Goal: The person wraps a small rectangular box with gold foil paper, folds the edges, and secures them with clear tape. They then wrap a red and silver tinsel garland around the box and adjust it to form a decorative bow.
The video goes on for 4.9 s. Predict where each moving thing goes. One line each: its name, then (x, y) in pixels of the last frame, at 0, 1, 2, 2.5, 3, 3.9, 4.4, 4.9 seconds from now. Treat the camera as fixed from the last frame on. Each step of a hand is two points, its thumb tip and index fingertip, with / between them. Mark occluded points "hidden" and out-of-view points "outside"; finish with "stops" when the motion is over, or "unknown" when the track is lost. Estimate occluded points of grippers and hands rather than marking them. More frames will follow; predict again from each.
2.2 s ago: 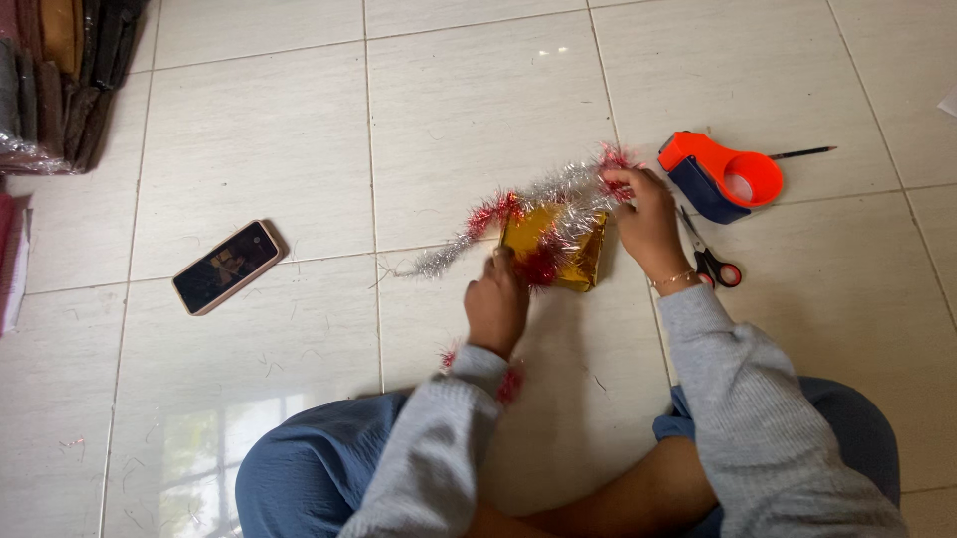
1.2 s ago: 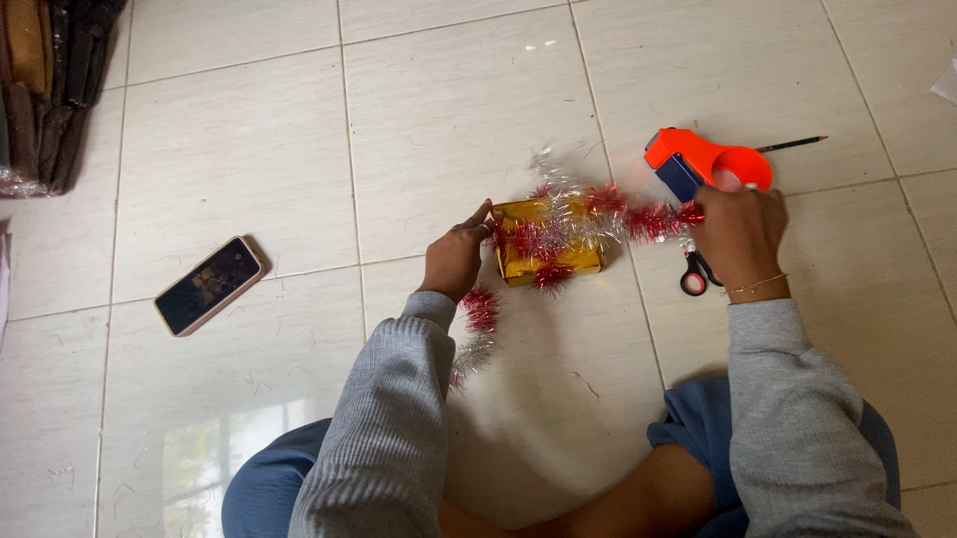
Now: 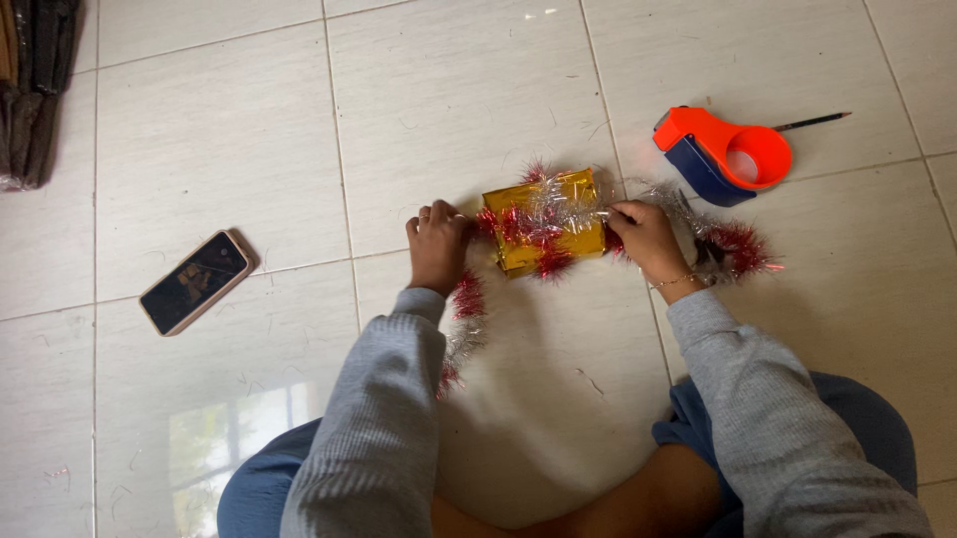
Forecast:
gold foil-wrapped box: (544, 221) (534, 253) (550, 268) (548, 269) (552, 252) (532, 292) (549, 313) (549, 296)
red and silver tinsel garland: (549, 223) (540, 256) (546, 234) (518, 237) (541, 249) (528, 280) (556, 316) (560, 292)
left hand: (466, 231)/(471, 225) (497, 242)/(486, 231) (575, 260)/(569, 261) (550, 241)/(560, 261) (503, 251)/(497, 256) (456, 255)/(459, 248) (534, 301)/(525, 290) (567, 309)/(531, 275)
right hand: (608, 215)/(603, 211) (582, 239)/(572, 234) (509, 188)/(497, 189) (560, 239)/(534, 225) (621, 246)/(641, 250) (591, 276)/(577, 263) (568, 294)/(565, 295) (613, 303)/(632, 295)

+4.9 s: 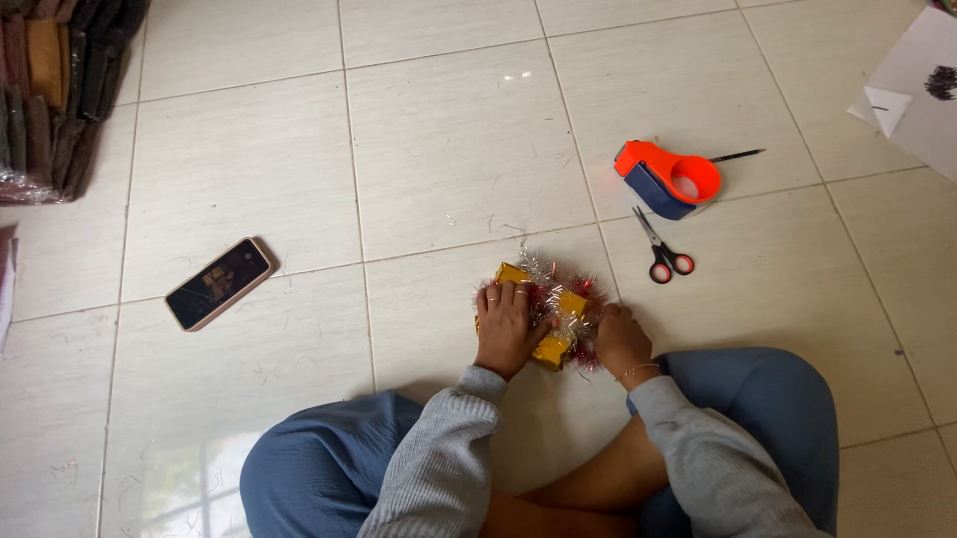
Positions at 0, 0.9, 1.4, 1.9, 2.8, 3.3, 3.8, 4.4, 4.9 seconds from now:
gold foil-wrapped box: (538, 315) (529, 285) (528, 273) (522, 292) (522, 292) (535, 319) stops
red and silver tinsel garland: (549, 311) (524, 275) (525, 264) (524, 277) (521, 295) (531, 315) (535, 311) stops
left hand: (556, 321)/(524, 290) (538, 265)/(538, 267) (532, 246)/(523, 270) (527, 277)/(531, 268) (478, 304)/(477, 303) (495, 306)/(490, 305) (523, 307)/(508, 327) (533, 305)/(526, 308) (529, 305)/(524, 293)
right hand: (596, 325)/(612, 318) (513, 246)/(514, 250) (554, 274)/(555, 271) (554, 276)/(541, 253) (585, 298)/(576, 261) (567, 286)/(557, 252) (555, 292)/(577, 306) (562, 288)/(574, 277) (560, 298)/(560, 295)

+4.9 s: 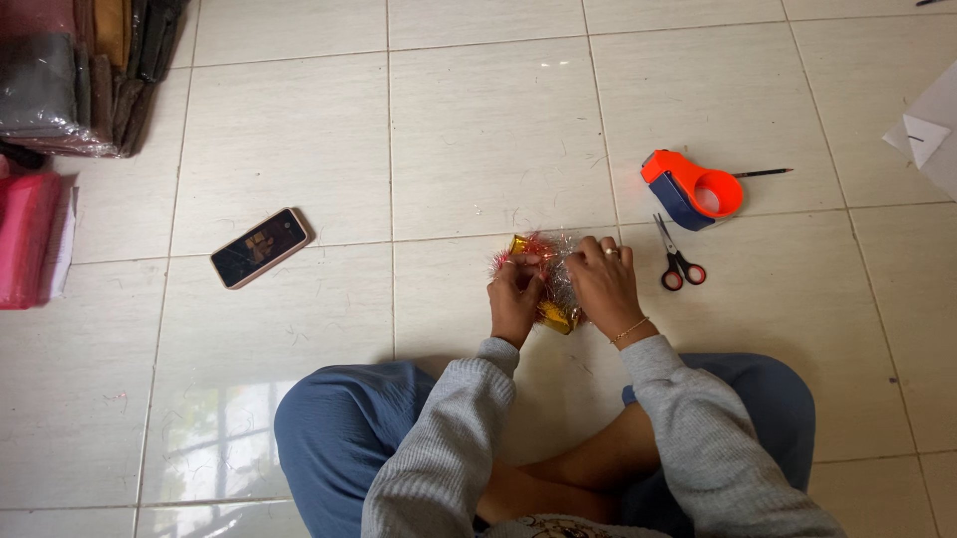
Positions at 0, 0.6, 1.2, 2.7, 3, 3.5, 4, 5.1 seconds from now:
gold foil-wrapped box: (543, 284) (546, 287) (543, 282) (540, 289) (538, 288) (539, 288) (546, 296) (545, 305)
red and silver tinsel garland: (544, 273) (549, 285) (544, 283) (542, 289) (538, 286) (541, 290) (549, 297) (542, 309)
left hand: (540, 275)/(536, 263) (525, 279)/(521, 273) (543, 272)/(532, 287) (537, 283)/(536, 282) (539, 276)/(530, 284) (534, 278)/(529, 277) (548, 281)/(539, 278) (537, 300)/(538, 294)
right hand: (569, 271)/(570, 268) (564, 277)/(580, 275) (565, 261)/(559, 263) (549, 285)/(545, 275) (550, 283)/(558, 264) (555, 270)/(547, 261) (567, 283)/(572, 280) (542, 303)/(544, 291)

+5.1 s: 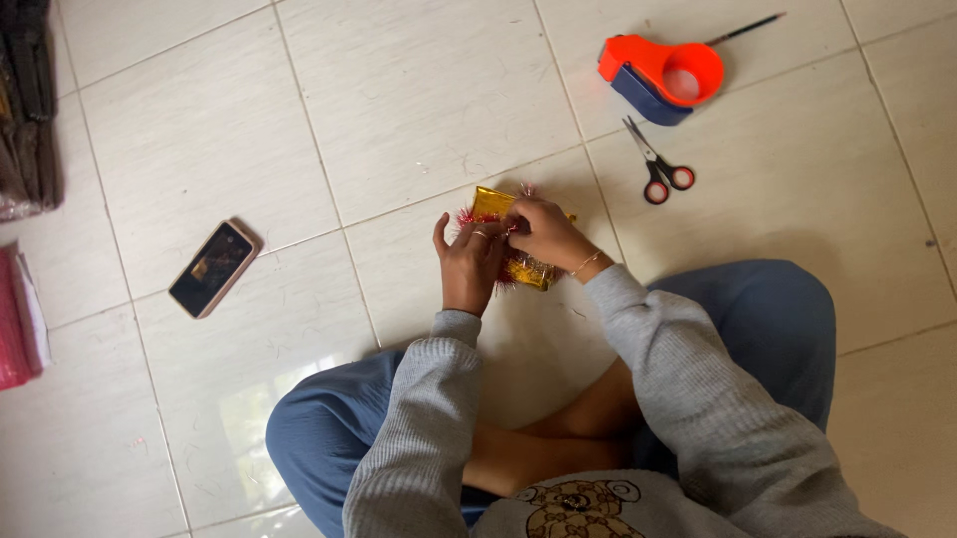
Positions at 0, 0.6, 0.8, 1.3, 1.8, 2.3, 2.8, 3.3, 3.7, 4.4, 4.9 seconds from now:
gold foil-wrapped box: (513, 238) (500, 243) (501, 241) (499, 241) (503, 239) (502, 240) (502, 238) (498, 236) (508, 231) (485, 173) (486, 165)
red and silver tinsel garland: (510, 242) (504, 246) (505, 244) (503, 245) (505, 243) (505, 243) (501, 241) (501, 239) (506, 230) (481, 166) (485, 164)
left hand: (500, 237)/(499, 229) (483, 245)/(480, 245) (484, 249)/(480, 249) (486, 247)/(484, 247) (491, 249)/(482, 252) (492, 255)/(480, 252) (494, 256)/(483, 255) (440, 243)/(435, 232) (451, 224)/(448, 217) (401, 221)/(422, 200) (412, 221)/(418, 195)
right hand: (511, 235)/(511, 220) (507, 227)/(510, 230) (506, 225)/(510, 230) (503, 230)/(508, 232) (511, 224)/(512, 227) (513, 235)/(509, 232) (505, 227)/(508, 221) (535, 203)/(532, 195) (580, 221)/(556, 238) (593, 161)/(566, 142) (585, 179)/(571, 121)

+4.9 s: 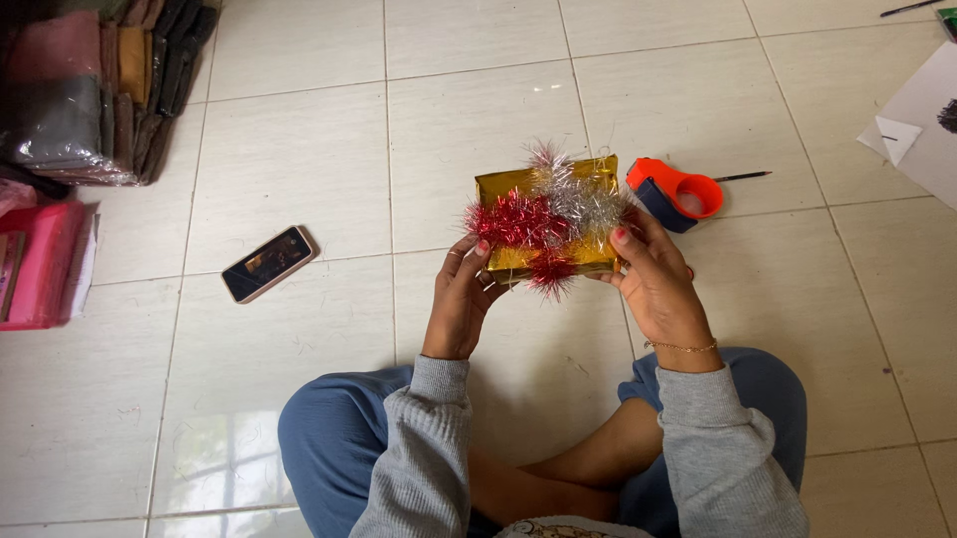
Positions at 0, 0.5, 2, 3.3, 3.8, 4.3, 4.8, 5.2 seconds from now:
gold foil-wrapped box: (549, 218) (549, 212) (541, 239) (566, 196) (557, 216) (551, 217) (567, 203) (571, 221)
red and silver tinsel garland: (549, 217) (551, 214) (542, 226) (561, 193) (554, 213) (551, 213) (566, 222) (569, 218)
left hand: (483, 247)/(485, 236) (480, 248)/(480, 228) (460, 226)/(487, 229) (498, 235)/(475, 214) (493, 232)/(484, 210) (449, 212)/(470, 196) (452, 214)/(487, 205) (460, 220)/(493, 207)
right hand: (623, 233)/(615, 200) (614, 242)/(621, 192) (623, 198)/(604, 188) (596, 243)/(589, 221) (653, 223)/(630, 196) (620, 237)/(614, 220) (627, 238)/(628, 203) (660, 225)/(640, 192)

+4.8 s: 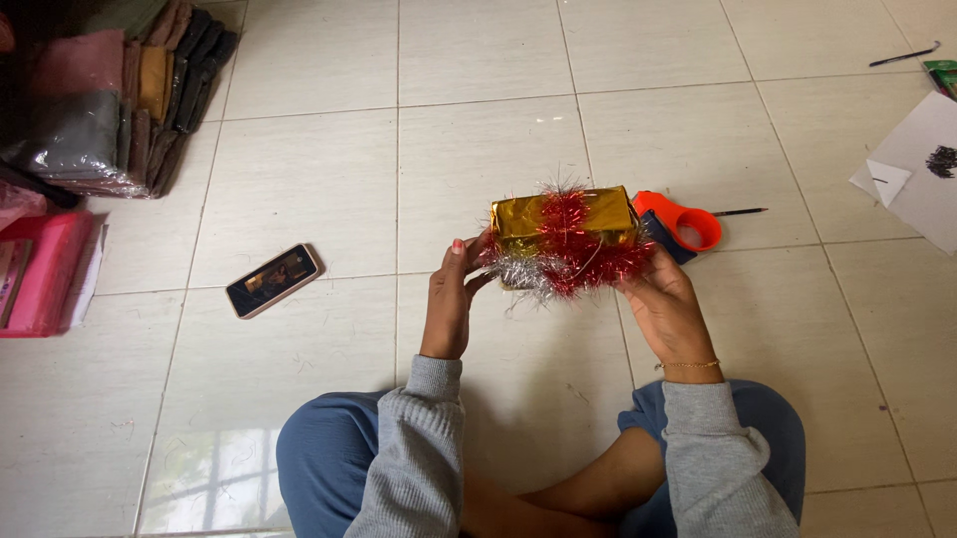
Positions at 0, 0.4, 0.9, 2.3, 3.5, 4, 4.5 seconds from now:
gold foil-wrapped box: (565, 236) (569, 253) (579, 252) (542, 238) (531, 234) (526, 236) (568, 255)
red and silver tinsel garland: (564, 254) (567, 250) (576, 249) (544, 243) (525, 236) (533, 245) (567, 263)
left hand: (455, 242)/(488, 235) (462, 248)/(494, 237) (515, 261)/(500, 246) (541, 275)/(482, 216) (481, 267)/(504, 257) (515, 269)/(549, 266) (508, 274)/(536, 266)
right hand: (623, 271)/(624, 238) (654, 261)/(636, 228) (655, 242)/(642, 219) (571, 282)/(560, 254) (561, 295)/(568, 251) (617, 271)/(606, 236) (629, 263)/(622, 245)

